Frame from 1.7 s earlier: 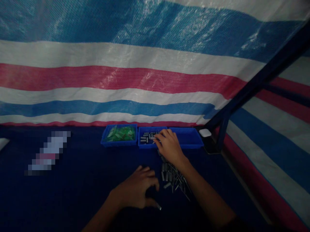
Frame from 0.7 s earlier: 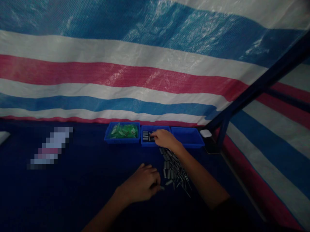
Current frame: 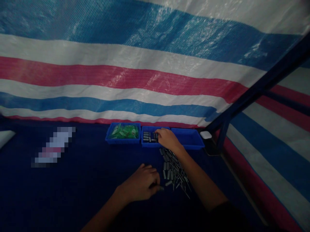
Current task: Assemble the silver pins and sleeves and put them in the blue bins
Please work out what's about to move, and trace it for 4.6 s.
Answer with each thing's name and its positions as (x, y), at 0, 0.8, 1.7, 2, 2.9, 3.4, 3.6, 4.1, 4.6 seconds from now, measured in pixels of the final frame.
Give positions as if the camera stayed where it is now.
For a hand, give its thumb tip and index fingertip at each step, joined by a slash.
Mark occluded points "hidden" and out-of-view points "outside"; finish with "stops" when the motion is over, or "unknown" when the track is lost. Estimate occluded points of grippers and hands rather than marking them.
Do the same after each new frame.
silver metal sleeve: (161, 188) (161, 188) (160, 186) (160, 187) (160, 187) (161, 182) (157, 161) (158, 145) hidden
left hand: (160, 189)/(157, 188) (159, 188)/(156, 187) (158, 187)/(156, 186) (159, 188)/(156, 187) (158, 187)/(156, 187) (158, 181)/(157, 181) (153, 162)/(153, 165) (154, 160)/(157, 163) (158, 172)/(160, 171)
right hand: (159, 134)/(154, 133) (160, 137)/(157, 138) (157, 136)/(160, 133) (155, 137)/(156, 133) (161, 135)/(160, 135) (161, 134)/(162, 128) (161, 138)/(163, 137) (160, 146)/(159, 145) (174, 153)/(171, 149)

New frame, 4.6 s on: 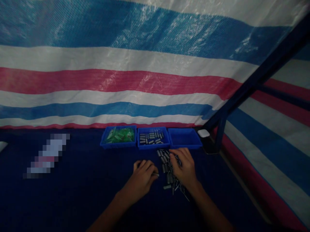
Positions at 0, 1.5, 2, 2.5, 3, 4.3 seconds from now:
silver metal sleeve: hidden (154, 165) (161, 138) hidden hidden hidden
silver metal sleeve: hidden hidden hidden (163, 172) (154, 166) hidden
left hand: (156, 175)/(158, 174) (152, 163)/(152, 169) (163, 180)/(164, 176) (159, 175)/(162, 175) (151, 162)/(152, 161) (161, 175)/(164, 166)
right hand: (171, 155)/(168, 151) (156, 169)/(151, 164) (164, 139)/(162, 137) (176, 151)/(172, 149) (156, 161)/(156, 152) (166, 136)/(168, 137)

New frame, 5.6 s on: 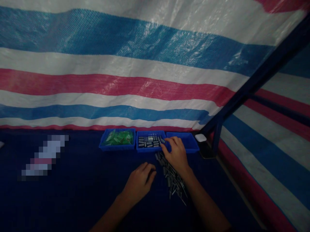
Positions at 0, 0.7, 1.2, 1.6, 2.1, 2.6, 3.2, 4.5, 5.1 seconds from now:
silver metal sleeve: hidden (151, 163) (149, 167) (154, 145) hidden hidden hidden hidden hidden
silver metal sleeve: hidden hidden hidden hidden hidden hidden hidden (151, 162) (153, 156)
left hand: (154, 171)/(156, 171) (149, 164)/(151, 163) (149, 162)/(148, 161) (152, 161)/(156, 159) (158, 165)/(159, 162) (157, 173)/(159, 170) (153, 161)/(153, 170) (149, 161)/(151, 165) (153, 167)/(157, 173)
right hand: (164, 146)/(165, 143) (156, 163)/(154, 162) (151, 171)/(149, 167) (156, 153)/(157, 147) (170, 153)/(168, 150) (164, 157)/(161, 154) (157, 168)/(155, 168) (156, 169)/(153, 159) (157, 156)/(154, 154)

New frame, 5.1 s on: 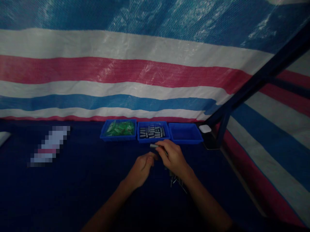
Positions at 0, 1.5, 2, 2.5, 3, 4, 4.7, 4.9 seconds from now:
silver metal sleeve: hidden hidden hidden (156, 162) (153, 152) hidden hidden hidden
left hand: (154, 156)/(158, 161) (156, 156)/(156, 152) (153, 153)/(153, 158) (157, 163)/(158, 160) (152, 153)/(155, 152) (150, 153)/(151, 152) (161, 157)/(164, 150) (164, 155)/(166, 150)
right hand: (158, 146)/(155, 144) (161, 153)/(160, 154) (158, 158)/(156, 152) (169, 138)/(169, 130) (155, 156)/(151, 151) (155, 153)/(153, 156) (173, 134)/(173, 130) (188, 148)/(187, 147)

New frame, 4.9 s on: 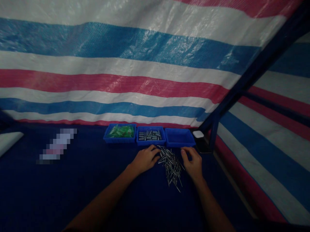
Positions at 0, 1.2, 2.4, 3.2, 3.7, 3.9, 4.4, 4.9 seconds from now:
silver metal sleeve: hidden hidden hidden (144, 153) (148, 151) (154, 135) hidden hidden
left hand: (160, 156)/(162, 152) (143, 158)/(142, 156) (140, 159)/(142, 163) (143, 154)/(144, 152) (143, 163)/(141, 159) (142, 181)/(140, 172) (147, 172)/(144, 162) (142, 158)/(142, 159)
right hand: (181, 149)/(180, 149) (154, 158)/(154, 157) (147, 161)/(145, 157) (148, 160)/(144, 154) (150, 154)/(150, 152) (154, 142)/(157, 134) (147, 158)/(146, 152) (145, 161)/(143, 159)

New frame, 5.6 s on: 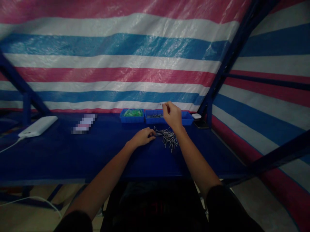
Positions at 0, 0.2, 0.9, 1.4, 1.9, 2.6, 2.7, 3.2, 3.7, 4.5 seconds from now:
thin silver pin: hidden (157, 137) (155, 133) (154, 135) (155, 136) (152, 132) (152, 129) (159, 131) hidden hidden
left hand: (155, 138)/(155, 135) (154, 138)/(153, 138) (149, 134)/(152, 133) (150, 135)/(153, 137) (150, 136)/(153, 137) (149, 130)/(151, 131) (149, 126)/(151, 128) (158, 130)/(158, 129) (155, 131)/(155, 133) (166, 133)/(166, 131)
right hand: (163, 106)/(162, 108) (161, 113)/(162, 114) (165, 109)/(163, 109) (162, 112)/(160, 114) (162, 117)/(159, 118) (175, 112)/(176, 111) (170, 115)/(170, 115) (162, 127)/(163, 131) (160, 127)/(161, 133) (175, 113)/(175, 117)

